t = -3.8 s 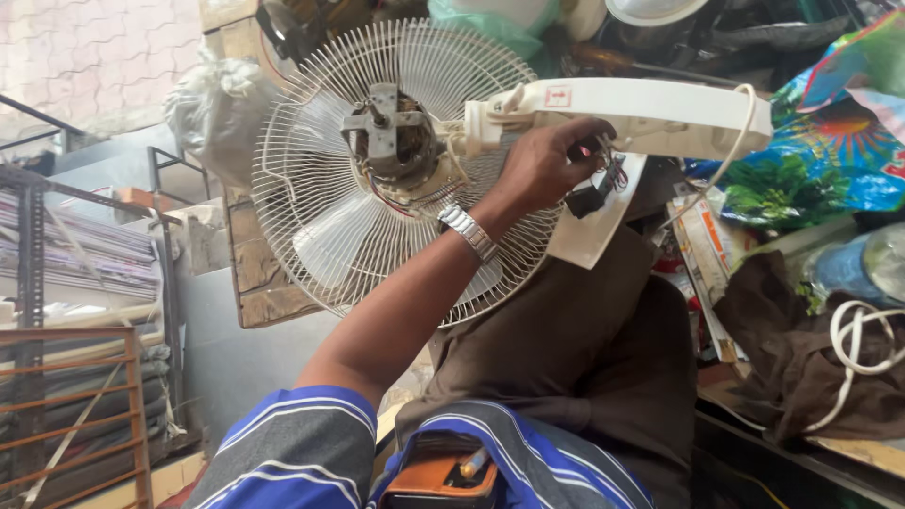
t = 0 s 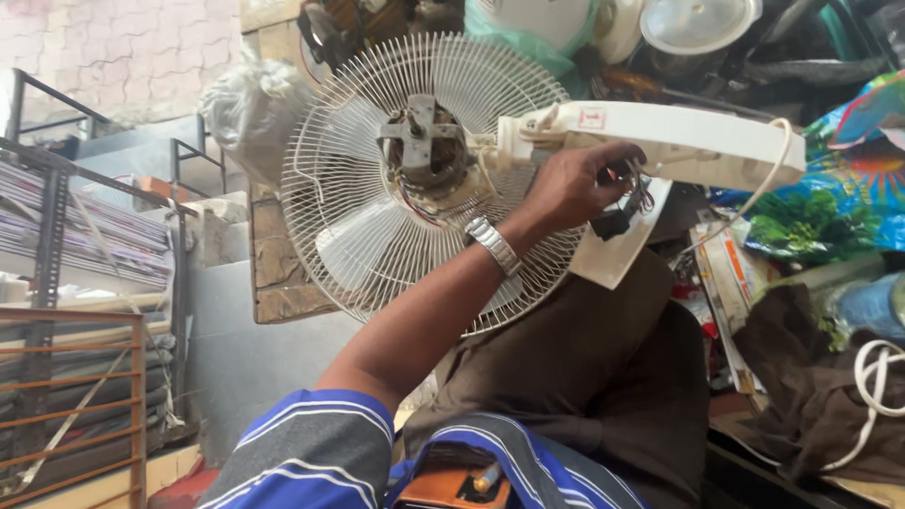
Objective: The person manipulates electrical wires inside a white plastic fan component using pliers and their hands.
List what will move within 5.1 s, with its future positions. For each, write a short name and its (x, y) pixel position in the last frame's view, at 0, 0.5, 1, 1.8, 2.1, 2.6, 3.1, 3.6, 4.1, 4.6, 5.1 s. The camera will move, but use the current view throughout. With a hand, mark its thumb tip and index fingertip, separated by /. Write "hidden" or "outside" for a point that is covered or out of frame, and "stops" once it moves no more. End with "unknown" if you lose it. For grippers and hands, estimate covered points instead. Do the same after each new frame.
red-handled pliers: hidden hidden hidden hidden hidden hidden hidden (680, 256) (693, 285) (755, 339) (705, 313)
small thin yellow tool: hidden hidden hidden (505, 377) (530, 405) (570, 448) stops
bundle of thin fan wires: (636, 184) (630, 190) (679, 189) (700, 128) (729, 131) (648, 184) (644, 186) (652, 186) (646, 189) stops
white plastic cover with black switch: (619, 235) (619, 235) (619, 235) (619, 235) (619, 235) (619, 235) (619, 235) (637, 254) (654, 266) stops
left hand: (628, 190)/(638, 160) (624, 191)/(626, 165) (669, 184)/(666, 166) (690, 131)/(703, 101) (728, 131)/(739, 101) (641, 182)/(647, 158) (640, 182)/(642, 164) (649, 184)/(651, 166) (645, 190)/(646, 166) (649, 186)/(648, 166) (636, 183)/(647, 159)

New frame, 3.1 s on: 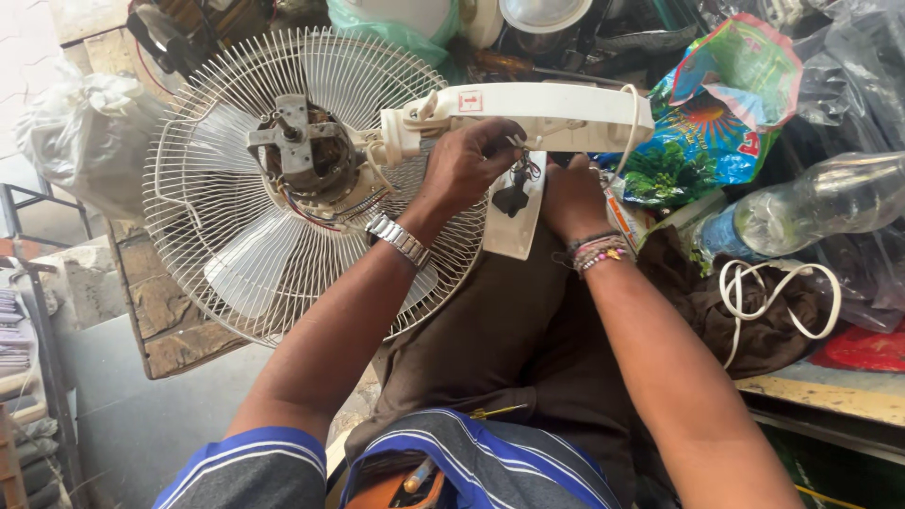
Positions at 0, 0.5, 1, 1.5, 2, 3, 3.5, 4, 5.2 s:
red-handled pliers: hidden (570, 218) (583, 242) (631, 279) (590, 264) (540, 239) (529, 220) (535, 220) (538, 222)
right hand: (541, 179)/(550, 174) (575, 240)/(591, 235) (614, 267)/(593, 282) (646, 326)/(621, 328) (590, 304)/(570, 294) (560, 281)/(512, 263) (555, 252)/(501, 240) (565, 248)/(516, 247) (577, 241)/(520, 257)

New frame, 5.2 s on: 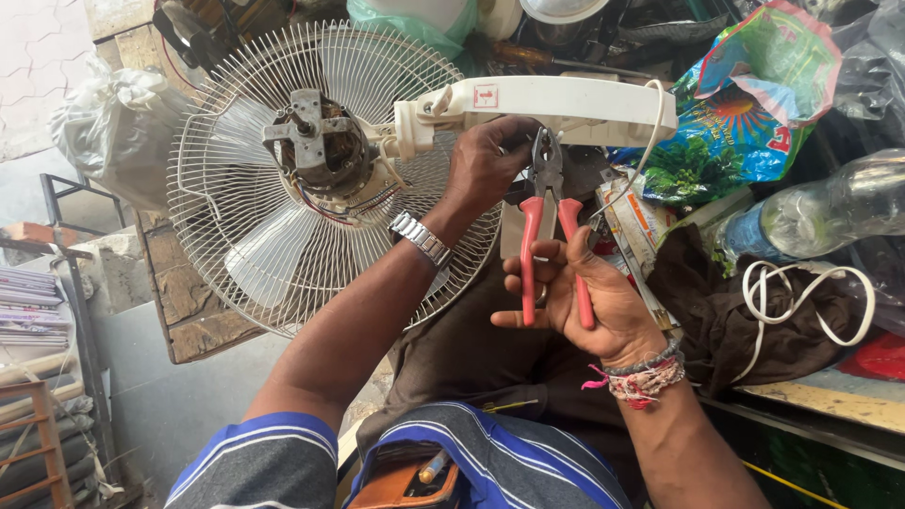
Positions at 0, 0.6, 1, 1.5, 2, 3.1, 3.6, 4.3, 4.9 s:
red-handled pliers: (550, 211) (542, 211) (540, 211) (543, 217) (548, 216) (547, 217) (549, 216) (558, 240) (555, 222)
white plastic cover with black switch: (515, 216) (515, 216) (515, 216) (515, 216) (515, 216) (515, 216) (515, 216) (535, 208) (529, 203)
right hand: (591, 230)/(531, 248) (571, 235)/(538, 264) (566, 237)/(536, 265) (561, 256)/(515, 252) (578, 247)/(529, 250) (576, 247)/(533, 253) (572, 247)/(542, 270) (566, 280)/(534, 266) (585, 253)/(538, 247)

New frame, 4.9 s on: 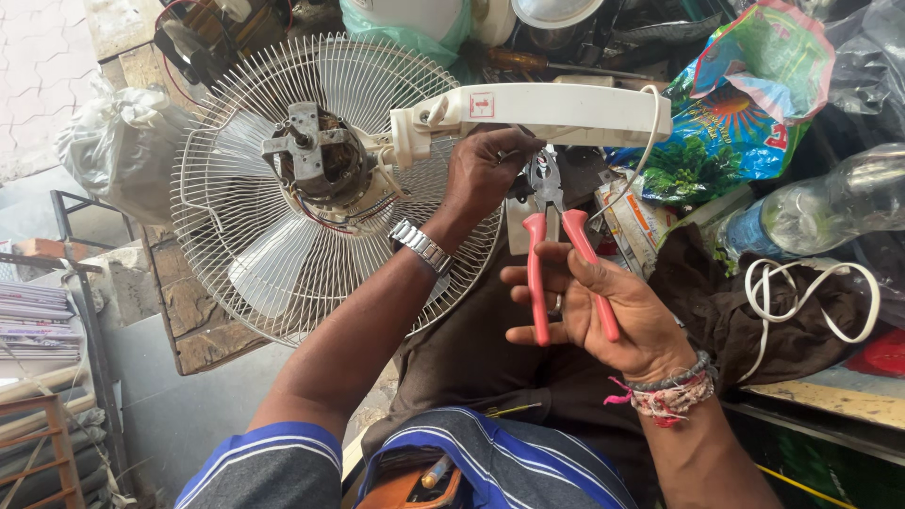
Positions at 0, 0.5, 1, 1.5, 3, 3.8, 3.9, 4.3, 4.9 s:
red-handled pliers: (554, 226) (549, 244) (555, 258) (563, 253) (548, 221) (545, 218) stops
bundle of thin fan wires: (537, 160) (538, 172) (542, 181) (543, 171) (533, 156) stops
left hand: (532, 155)/(540, 148) (533, 163)/(541, 149) (544, 174)/(548, 159) (543, 172)/(547, 154) (539, 155)/(540, 143) stops
right hand: (585, 256)/(538, 252) (558, 285)/(536, 267) (558, 310)/(541, 287) (569, 306)/(542, 281) (559, 270)/(526, 249) (581, 237)/(532, 263) (579, 236)/(535, 269) (570, 237)/(543, 278) (574, 247)/(520, 267)

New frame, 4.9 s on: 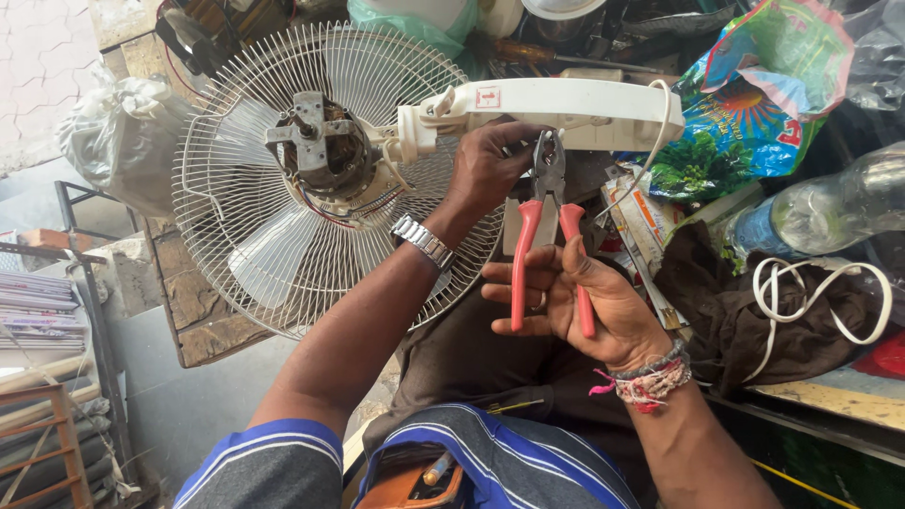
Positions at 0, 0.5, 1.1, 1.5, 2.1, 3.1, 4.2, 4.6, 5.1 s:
red-handled pliers: (550, 213) (555, 215) (580, 243) (602, 230) (579, 193) hidden (584, 207) (597, 218) (661, 271)
right hand: (583, 244)/(528, 262) (584, 242)/(543, 268) (604, 281)/(564, 279) (606, 262)/(614, 220) (592, 221)/(590, 188) (552, 129)/(557, 127) (601, 247)/(603, 219) (631, 242)/(613, 240) (658, 332)/(646, 329)

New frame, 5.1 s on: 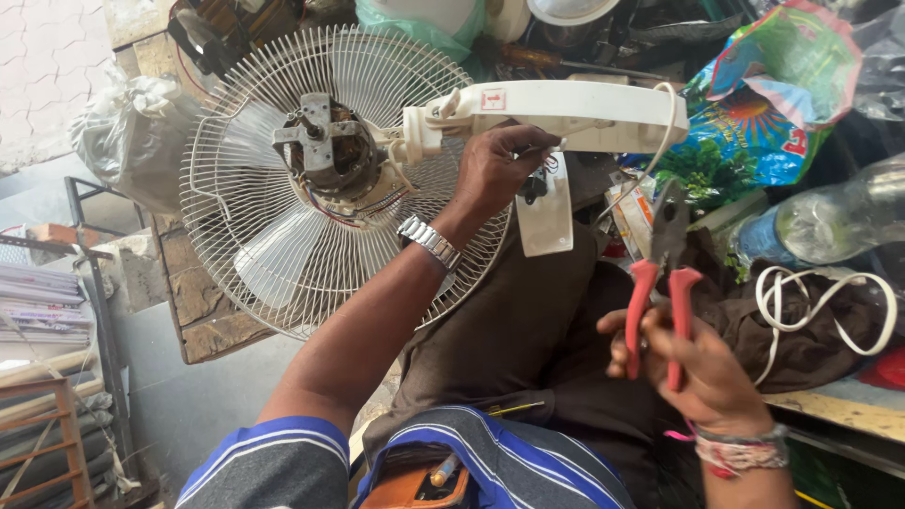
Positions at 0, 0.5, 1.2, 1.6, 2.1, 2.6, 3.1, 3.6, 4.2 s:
red-handled pliers: (663, 276) (571, 241) (515, 324) (618, 267) (614, 228) (638, 246) (573, 231) (561, 215) (562, 215)
bundle of thin fan wires: (549, 157) (544, 163) (534, 139) (542, 147) (547, 152) (552, 148) (549, 151) (540, 154) (542, 155)
left hand: (549, 153)/(554, 141) (548, 157)/(552, 147) (540, 132)/(550, 118) (544, 139)/(546, 123) (543, 149)/(556, 127) (558, 150)/(554, 133) stops
right hand: (660, 336)/(648, 333) (609, 273)/(552, 267) (522, 355)/(502, 345) (607, 313)/(597, 298) (622, 251)/(605, 235) (643, 289)/(624, 267) (592, 281)/(551, 255) (579, 256)/(545, 241) (590, 236)/(549, 245)

